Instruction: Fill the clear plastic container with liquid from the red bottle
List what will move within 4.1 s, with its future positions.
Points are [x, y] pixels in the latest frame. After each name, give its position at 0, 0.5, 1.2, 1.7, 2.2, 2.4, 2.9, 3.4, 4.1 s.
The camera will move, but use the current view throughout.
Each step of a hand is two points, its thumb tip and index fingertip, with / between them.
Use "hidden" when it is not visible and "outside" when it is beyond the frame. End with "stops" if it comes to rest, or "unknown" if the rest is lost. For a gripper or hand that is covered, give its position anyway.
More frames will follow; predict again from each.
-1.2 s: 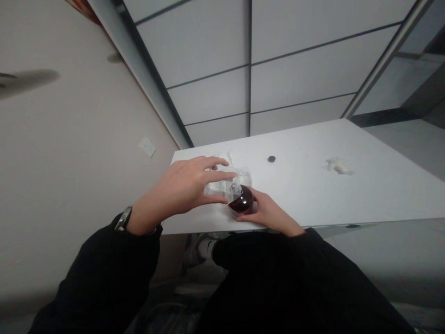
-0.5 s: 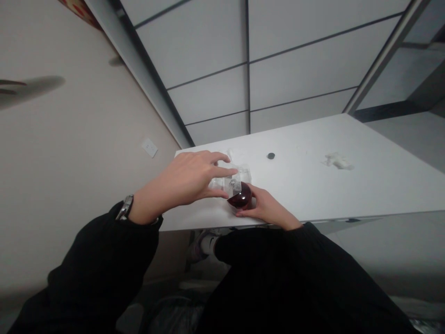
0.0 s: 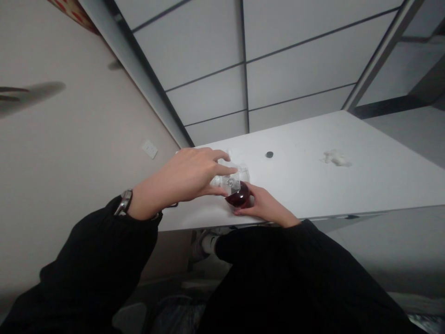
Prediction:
small clear container: [223, 182] [225, 182] [229, 181] [232, 181] [235, 181] [236, 181] [238, 181] stops
left hand: [229, 190]/[232, 174] [229, 191]/[232, 175] [236, 189]/[236, 176] [234, 189]/[240, 174] [236, 186]/[240, 177] [237, 185]/[240, 179] [237, 184]/[240, 178] stops

